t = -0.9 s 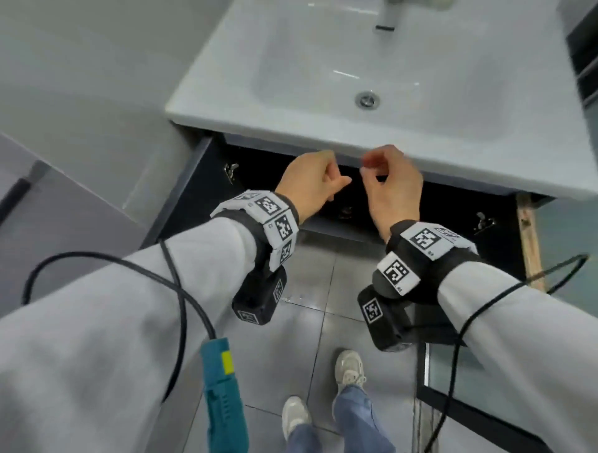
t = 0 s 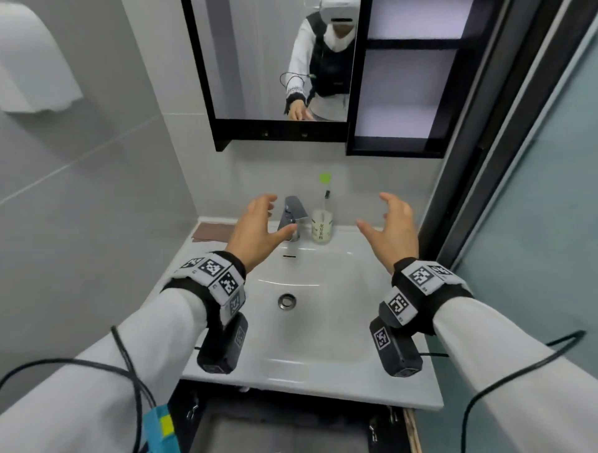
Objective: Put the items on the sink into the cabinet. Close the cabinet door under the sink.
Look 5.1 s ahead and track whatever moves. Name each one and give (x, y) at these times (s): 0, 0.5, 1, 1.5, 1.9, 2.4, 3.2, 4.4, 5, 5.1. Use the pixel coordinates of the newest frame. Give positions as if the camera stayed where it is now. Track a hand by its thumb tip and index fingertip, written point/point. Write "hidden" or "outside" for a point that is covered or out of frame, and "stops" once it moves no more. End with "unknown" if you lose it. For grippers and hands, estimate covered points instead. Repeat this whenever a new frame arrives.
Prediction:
clear bottle with green cap: (322, 217) (322, 217) (323, 213) (332, 212) (309, 300) (296, 418) (316, 413) (310, 397) stops
left hand: (296, 222)/(275, 194) (313, 206)/(299, 186) (301, 202)/(287, 184) (295, 199)/(280, 172) (252, 279)/(245, 268) (262, 389)/(251, 404) (291, 425)/(287, 434) (279, 435)/(277, 446) (229, 442)/outside (231, 439)/(226, 448)
right hand: (359, 218)/(379, 194) (332, 195)/(344, 178) (320, 187)/(323, 179) (327, 176)/(334, 165) (304, 252)/(318, 237) (293, 386)/(312, 370) (322, 414)/(321, 395) (319, 423)/(325, 396) (306, 438)/(314, 406) (313, 436)/(320, 401)

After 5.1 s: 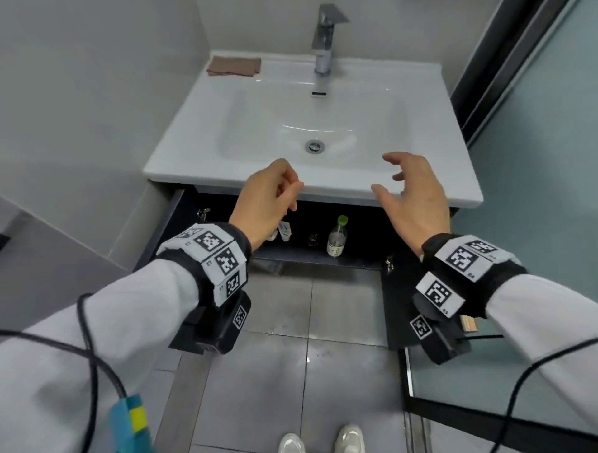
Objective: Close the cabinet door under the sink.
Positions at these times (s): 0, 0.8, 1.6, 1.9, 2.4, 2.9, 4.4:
gray cabinet door with bare wood edge: (420, 294) (448, 288) (399, 276) (367, 257) (341, 244) (295, 253) (295, 253)
dark cabinet door with brass knob: (173, 238) (173, 238) (173, 238) (173, 238) (173, 238) (173, 238) (230, 260)
left hand: (299, 181)/(296, 188) (408, 260)/(406, 257) (348, 251)/(347, 248) (305, 231)/(307, 230) (259, 206)/(260, 204) (196, 205)/(197, 199) (228, 273)/(214, 256)
right hand: (377, 183)/(386, 154) (455, 283)/(460, 266) (397, 263)/(409, 264) (365, 237)/(375, 239) (322, 219)/(324, 208) (245, 192)/(247, 175) (217, 241)/(214, 224)

